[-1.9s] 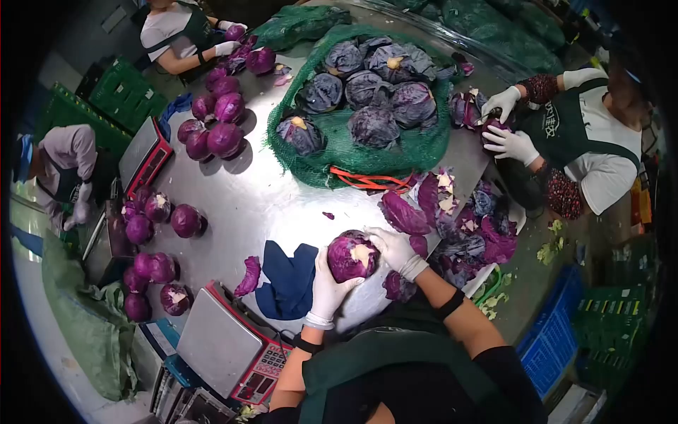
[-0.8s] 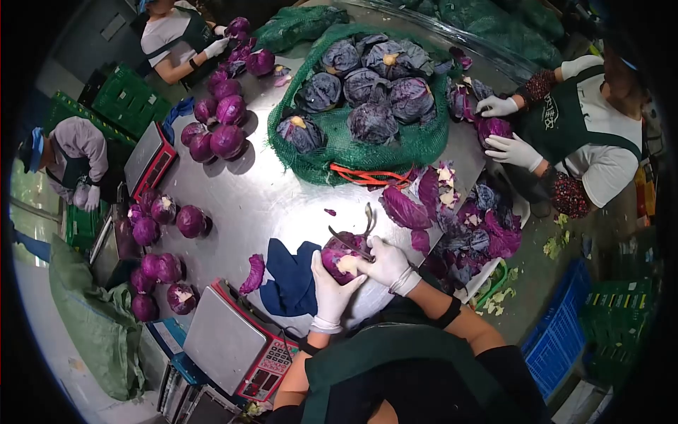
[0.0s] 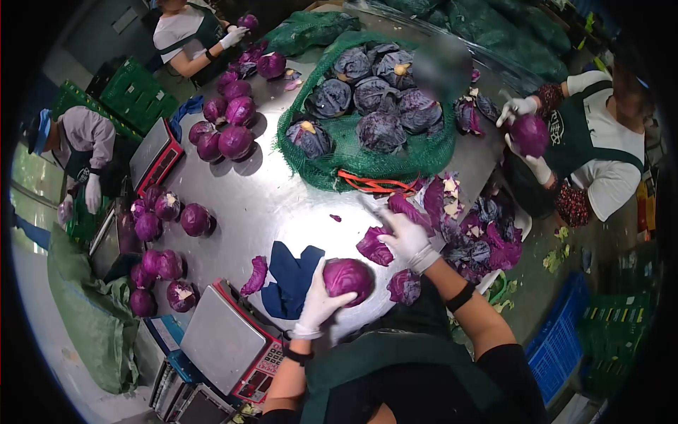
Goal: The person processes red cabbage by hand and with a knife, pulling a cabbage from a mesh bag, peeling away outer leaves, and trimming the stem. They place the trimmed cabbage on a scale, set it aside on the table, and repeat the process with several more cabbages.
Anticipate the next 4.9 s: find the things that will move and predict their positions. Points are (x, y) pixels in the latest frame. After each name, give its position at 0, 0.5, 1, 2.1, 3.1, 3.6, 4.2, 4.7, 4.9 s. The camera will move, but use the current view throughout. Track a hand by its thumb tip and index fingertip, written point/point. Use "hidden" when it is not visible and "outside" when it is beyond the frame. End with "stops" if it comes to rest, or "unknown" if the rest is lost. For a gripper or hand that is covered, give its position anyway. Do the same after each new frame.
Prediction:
red cabbage with pale cut stem: (349, 281) (228, 250) hidden hidden (205, 261) stops
red cabbage: (381, 131) (381, 131) (383, 131) hidden (352, 297) (351, 289) (364, 282) (368, 279) (361, 276)
curved knife: (373, 212) (413, 180) hidden hidden (378, 292) (368, 287) (403, 247) (369, 250) (379, 245)
loose purple cabbage leaf: (376, 246) (418, 226) hidden hidden hidden hidden hidden hidden hidden
left hand: (354, 295)/(324, 261) (231, 261)/(254, 241) (350, 144)/(347, 134) unknown
right hand: (380, 238)/(382, 210) (417, 205)/(420, 194) (386, 150)/(405, 116) unknown

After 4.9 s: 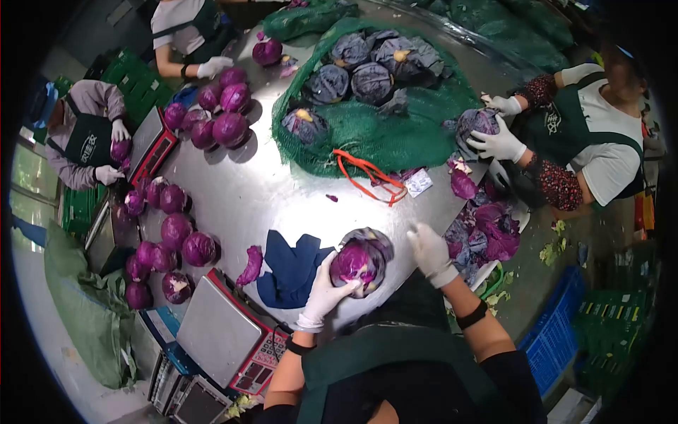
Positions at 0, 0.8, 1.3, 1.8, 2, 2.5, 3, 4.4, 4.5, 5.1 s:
red cabbage: (358, 265) (356, 264) (361, 264) (361, 268) (361, 269) (337, 266) (354, 244) (340, 277) stops
curved knife: (376, 233) (403, 219) (371, 253) (348, 248) (385, 194) (370, 205) (353, 215) hidden hidden (327, 242)
bunch of purple outer leaves: hidden (364, 229) (364, 229) (364, 229) (364, 229) (376, 238) (381, 207) stops
left hand: (357, 281)/(335, 251) (365, 278)/(334, 258) (363, 280)/(341, 242) (364, 288)/(348, 238) (359, 293)/(350, 243) (331, 268)/(314, 242) (364, 250)/(338, 222) (344, 287)/(321, 257) (346, 282)/(324, 254) (339, 278)/(330, 261)
right hand: (403, 239)/(404, 226) (401, 233)/(399, 237) (384, 265)/(381, 246) (370, 262)/(375, 253) (386, 218)/(391, 210) (388, 224)/(390, 223) (366, 238)/(364, 218) (355, 266)/(346, 254) (354, 261)/(345, 250) (352, 255)/(345, 247)

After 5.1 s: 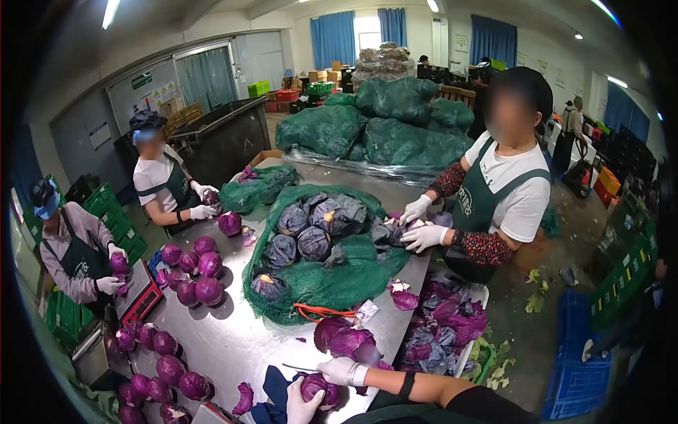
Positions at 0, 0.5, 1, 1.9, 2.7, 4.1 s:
red cabbage: (320, 390) (321, 386) (319, 379) (330, 376) (333, 372) (301, 369)
curved knife: (302, 369) (304, 350) (381, 306) (325, 363) hidden hidden
bunch of purple outer leaves: (345, 339) (345, 339) (393, 294) (384, 298) stops
left hand: (318, 393)/(307, 382) (315, 388)/(304, 378) (292, 380)/(310, 376) (339, 378)/(310, 368) (337, 378)/(316, 362) (301, 374)/(280, 368)
right hand: (325, 375)/(318, 370) (325, 359)/(323, 356) (385, 328)/(387, 318) (341, 369)/(339, 358) (343, 361)/(343, 357) (318, 369)/(319, 351)

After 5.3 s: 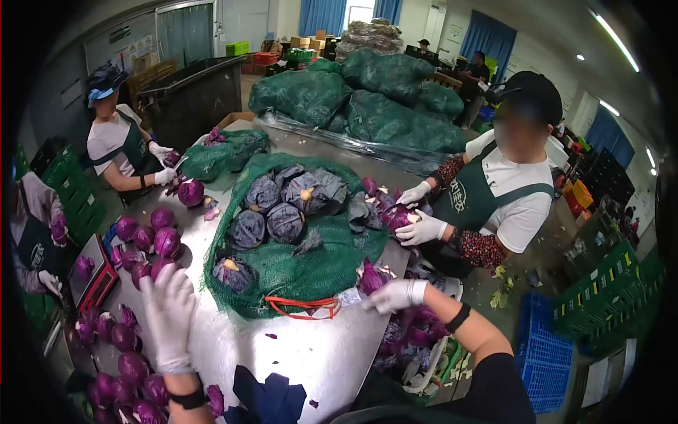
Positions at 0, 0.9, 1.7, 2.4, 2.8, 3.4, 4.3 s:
red cabbage: (284, 223) (297, 235) (286, 309) (314, 393) (309, 381) (315, 405) (313, 402)
curved knife: (358, 305) hidden hidden (306, 368) hidden hidden (317, 367)
left hand: (143, 284)/(168, 268) (274, 255)/(271, 249) (294, 333)/(264, 303) (336, 400)/(327, 385) (330, 396)/(305, 377) (331, 417)/(284, 400) (321, 419)/(285, 392)
right hand: (380, 312)/(365, 308) (308, 242)/(319, 213) (314, 322)/(305, 275) (323, 393)/(321, 369) (315, 370)/(312, 360) (381, 349)/(375, 335) (333, 388)/(325, 371)

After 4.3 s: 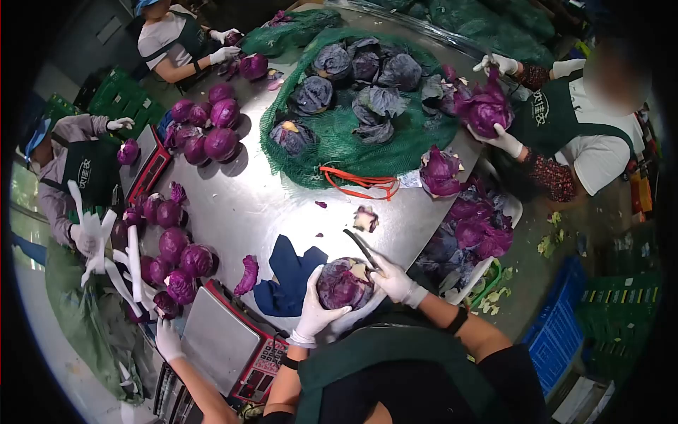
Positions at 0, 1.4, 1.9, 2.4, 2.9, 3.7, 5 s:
red cabbage: (345, 284) (348, 274) (343, 283) (327, 273) (325, 277) (323, 282) (190, 218)
red cabbage: (488, 114) (488, 114) (488, 114) (488, 114) (488, 114) (488, 114) (404, 171)
curved knife: (360, 247) (381, 218) (372, 226) (341, 247) (359, 223) (353, 217) (406, 129)
bunch of dark purple outer leaves: hidden (365, 229) (344, 232) (344, 232) (335, 232) (346, 238) (412, 205)
left hand: (348, 305)/(320, 268) (356, 293)/(327, 254) (349, 305)/(318, 271) (335, 274)/(304, 260) (327, 285)/(303, 266) (325, 293)/(309, 265) (232, 234)/(253, 221)
right hand: (370, 274)/(367, 253) (388, 240)/(391, 226) (373, 245)/(374, 250) (358, 262)/(355, 241) (353, 250)/(360, 237) (354, 238)/(356, 229) (407, 153)/(401, 139)

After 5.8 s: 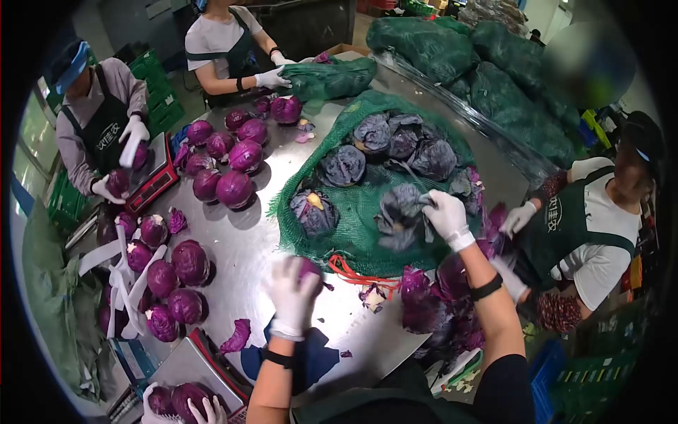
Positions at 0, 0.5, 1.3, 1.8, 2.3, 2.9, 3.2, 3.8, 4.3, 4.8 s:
red cabbage: (305, 278) (224, 275) stops
leafy red cabbage: (404, 210) (365, 339) (361, 356) (359, 349) (360, 341) (356, 368) (349, 355) (354, 357) (354, 355) (354, 363)
curved knife: (412, 178) (403, 251) (382, 348) hidden hidden (428, 324) (469, 307) hidden hidden (416, 303)
blue-grey outer cabbage leaves: hidden hidden hidden hidden hidden (399, 334) (460, 316) hidden hidden hidden
left hand: (310, 282)/(304, 269) (379, 362)/(379, 326) (372, 372)/(350, 339) (372, 371)/(351, 340) (364, 338)/(349, 323) (353, 384)/(351, 350) (350, 357)/(331, 334) (359, 363)/(335, 339) (357, 365)/(339, 333) (357, 380)/(343, 348)
right hand: (424, 209)/(427, 202) (417, 348)/(408, 343) (388, 363)/(389, 360) (387, 354)/(387, 344) (391, 358)/(393, 335) (433, 345)/(438, 321) (465, 341)/(484, 325) (445, 339)/(441, 334) (385, 332)/(382, 334) (409, 325)/(425, 305)

